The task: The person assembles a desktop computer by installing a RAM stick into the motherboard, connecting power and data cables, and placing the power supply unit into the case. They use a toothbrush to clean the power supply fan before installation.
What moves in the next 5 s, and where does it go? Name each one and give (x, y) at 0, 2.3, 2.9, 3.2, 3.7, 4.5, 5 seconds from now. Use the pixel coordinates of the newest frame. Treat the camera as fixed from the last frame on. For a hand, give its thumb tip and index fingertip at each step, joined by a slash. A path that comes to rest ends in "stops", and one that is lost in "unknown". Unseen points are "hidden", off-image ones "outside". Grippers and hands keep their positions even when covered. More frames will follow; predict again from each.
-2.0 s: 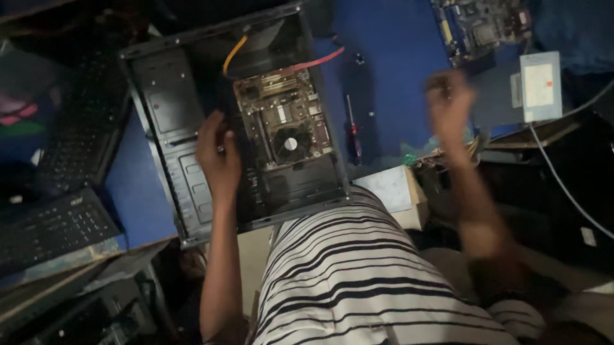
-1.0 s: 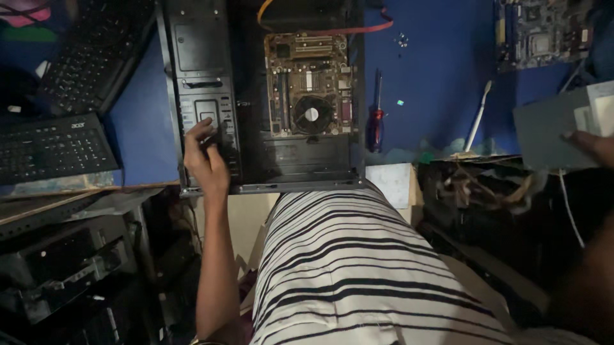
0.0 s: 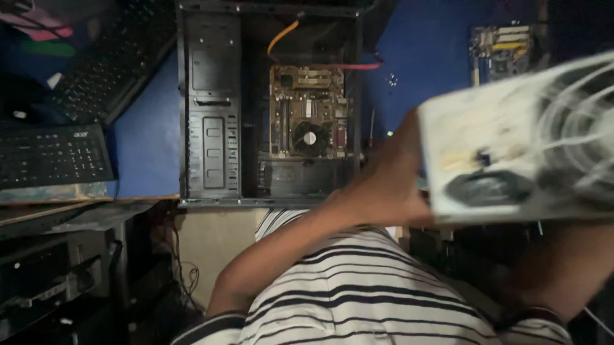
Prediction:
grey power supply unit with cables: (523, 144) outside (159, 140) (206, 130) (205, 137) (187, 141) (187, 142)
white and blue toothbrush: (449, 146) (449, 146) (449, 146) (461, 134) (455, 134) (268, 173) (246, 161)
left hand: (473, 224)/(454, 99) outside (128, 176)/(138, 149) (163, 152)/(179, 131) (158, 155)/(178, 137) (142, 168)/(177, 139) (143, 169)/(181, 140)
right hand: (501, 106)/(598, 30) (338, 45)/outside (403, 91)/(404, 85) (453, 139)/(459, 140) (443, 142)/(457, 141) (290, 177)/(288, 169) (264, 154)/(267, 151)

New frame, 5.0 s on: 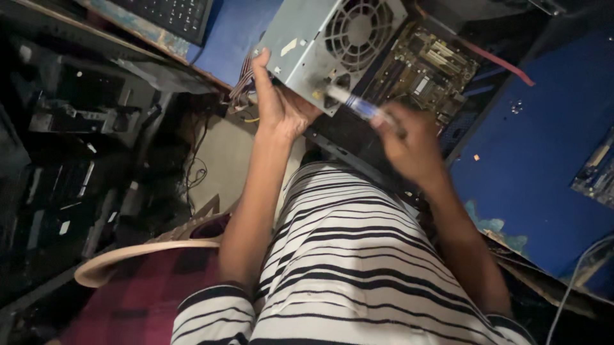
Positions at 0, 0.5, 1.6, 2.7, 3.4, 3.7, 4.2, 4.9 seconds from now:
grey power supply unit with cables: (331, 50) (328, 51) (319, 56) (334, 68) (347, 79) (331, 71) (307, 46) (296, 49)
white and blue toothbrush: (363, 106) (358, 99) (377, 101) (379, 110) (368, 129) (364, 132) (357, 119) (354, 123)
left hand: (262, 49)/(307, 44) (258, 51)/(305, 46) (249, 65)/(294, 59) (280, 73)/(312, 75) (293, 81)/(319, 82) (273, 73)/(301, 67) (271, 80)/(298, 62) (257, 82)/(288, 62)
right hand: (381, 111)/(383, 111) (390, 103)/(393, 103) (415, 113)/(413, 112) (410, 116)/(417, 108) (395, 129)/(405, 121) (385, 141)/(389, 141) (361, 146)/(351, 158) (360, 146)/(351, 152)

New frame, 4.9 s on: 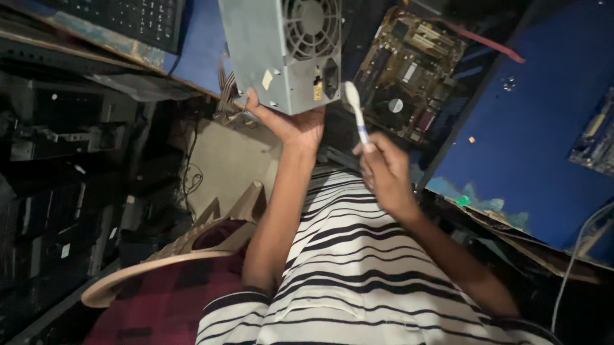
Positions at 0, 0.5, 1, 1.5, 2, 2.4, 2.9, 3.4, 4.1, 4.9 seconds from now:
grey power supply unit with cables: (286, 53) (278, 76) (286, 66) (336, 64) (339, 68) (186, 80) (184, 87) (151, 50) (344, 47) (494, 90)
white and blue toothbrush: (362, 131) (328, 149) (354, 179) (414, 154) (444, 148) (439, 144) (515, 134) (533, 205) (543, 220) (543, 220)
left hand: (250, 91)/(280, 66) (244, 102)/(273, 82) (244, 93)/(284, 69) (283, 116)/(294, 86) (268, 99)/(288, 66) (237, 93)/(272, 74) (237, 94)/(274, 76) (227, 72)/(271, 46) (290, 69)/(279, 3) (363, 67)/(377, 42)
right hand: (363, 146)/(354, 152) (335, 165)/(329, 169) (364, 193)/(356, 198) (410, 168)/(398, 172) (432, 164)/(416, 166) (429, 162)/(413, 165) (507, 158)/(491, 160) (522, 205)/(534, 211) (555, 163)/(521, 133) (549, 154)/(609, 82)

